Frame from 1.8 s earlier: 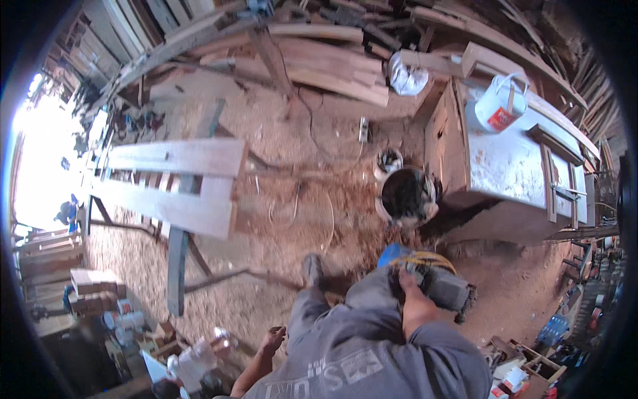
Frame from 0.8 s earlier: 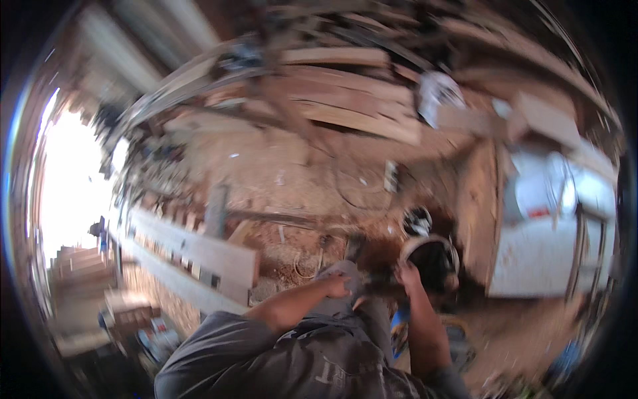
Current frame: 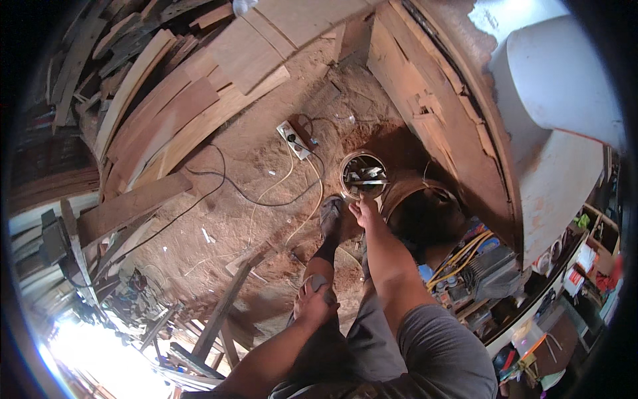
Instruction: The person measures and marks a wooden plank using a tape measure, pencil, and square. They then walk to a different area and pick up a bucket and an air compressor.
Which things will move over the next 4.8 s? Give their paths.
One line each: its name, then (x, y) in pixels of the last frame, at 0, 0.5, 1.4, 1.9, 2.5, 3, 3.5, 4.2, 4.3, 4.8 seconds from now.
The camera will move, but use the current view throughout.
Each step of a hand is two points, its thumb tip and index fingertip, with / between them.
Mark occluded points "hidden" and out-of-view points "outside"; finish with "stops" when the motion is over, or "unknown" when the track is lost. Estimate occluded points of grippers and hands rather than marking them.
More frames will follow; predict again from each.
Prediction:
small bucket of metal tools: (364, 177) (364, 176) (353, 243) (504, 288) (477, 225) (471, 226) hidden hidden hidden hidden
left hand: (337, 306)/(327, 284) (335, 309)/(326, 289) (331, 303)/(322, 282) (346, 304)/(335, 283) (346, 309)/(336, 289) (344, 307)/(333, 288) (342, 307)/(331, 287) (316, 196)/(296, 189) (315, 172)/(290, 167) (322, 144)/(321, 145)
right hand: (362, 192)/(361, 195) (364, 187)/(361, 188) (352, 256)/(345, 261) (474, 302)/(468, 301) (455, 235)/(452, 233) (448, 231)/(448, 228) (436, 218)/(428, 217) (392, 312)/(401, 301) (392, 306)/(402, 296) (390, 297)/(398, 288)

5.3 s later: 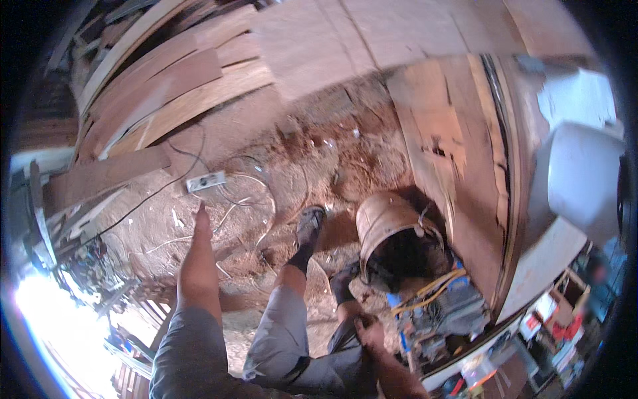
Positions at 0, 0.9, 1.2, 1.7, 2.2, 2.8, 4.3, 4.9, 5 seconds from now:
large bucket with dark scraps: (401, 242) (406, 256) (410, 266) stops
blue and gray air compressor: (441, 321) (441, 321) (441, 321) (441, 321) (447, 308) (409, 323) (309, 316) (303, 243) (307, 241)
yellow air hose: (429, 292) (429, 292) (429, 292) (429, 292) (439, 285) (396, 300) (309, 265) (332, 197) (340, 199)
left hand: (203, 198)/(201, 199) (373, 253)/(374, 227) (356, 258)/(361, 232) (257, 273)/(247, 261) (259, 177)/(257, 162) (197, 241)/(196, 225) (179, 155)/(188, 140) (185, 112)/(192, 105) (196, 128)/(204, 117)
right hand: (357, 320)/(363, 316) (414, 275)/(415, 269) (415, 293)/(420, 288) (401, 325)/(408, 322) (397, 327)/(400, 323) (350, 346)/(355, 344) (276, 271)/(263, 272) (326, 162)/(308, 169) (320, 139)/(310, 144)

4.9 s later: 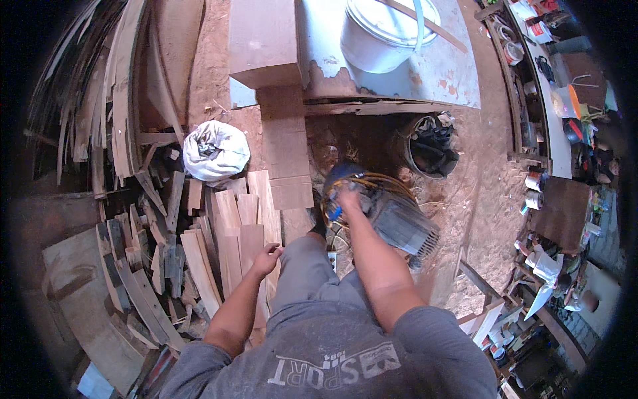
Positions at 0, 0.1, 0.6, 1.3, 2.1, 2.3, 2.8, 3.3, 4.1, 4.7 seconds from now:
blue and gray air compressor: (387, 212) (385, 210) (376, 208) (369, 202) (365, 157) (364, 154) stops
yellow air hose: (369, 182) (372, 177) (364, 175) (353, 170) (341, 181) (341, 179) (348, 181) (321, 168) (307, 165) (327, 193)
left hand: (283, 249)/(280, 244) (296, 245)/(290, 239) (322, 194)/(305, 183) (305, 195)/(299, 194) (295, 175)/(283, 173) (295, 183)/(280, 178) (342, 267)/(325, 251) (339, 259)/(323, 253) (327, 254)/(317, 249) (278, 192)/(275, 193)
right hand: (344, 180)/(345, 191) (329, 180)/(330, 185) (419, 225)/(420, 228) (425, 213)/(420, 216) (420, 140)/(421, 150) (422, 140)/(429, 144) (338, 235)/(341, 223) (335, 185)/(343, 168) (372, 246)/(381, 237) (381, 264)/(391, 260)

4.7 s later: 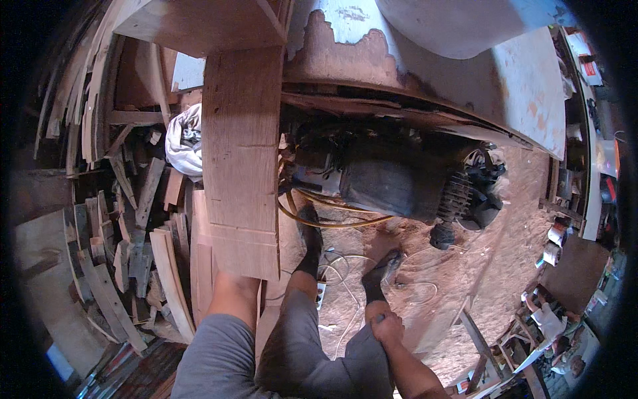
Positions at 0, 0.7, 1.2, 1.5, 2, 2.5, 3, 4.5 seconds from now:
large bucket with dark scraps: (480, 190) (480, 190) (480, 190) (480, 190) (470, 185) (494, 197) stops
yellow air hose: (324, 219) (340, 295) (411, 294) (400, 295) (403, 297) (418, 299) (426, 285) (440, 288)
left hand: (263, 207)/(260, 206) (294, 282)/(295, 284) (372, 283)/(372, 285) (357, 273)/(356, 274) (341, 287)/(338, 290) (374, 299)/(372, 302) (365, 274)/(363, 275) (381, 284)/(377, 281)
right hand: (373, 318)/(387, 313) (365, 292)/(362, 292) (477, 248)/(471, 245) (462, 250)/(454, 245) (450, 207)/(444, 205) (451, 217)/(439, 216) (464, 206)/(456, 201) (471, 196)/(463, 197)

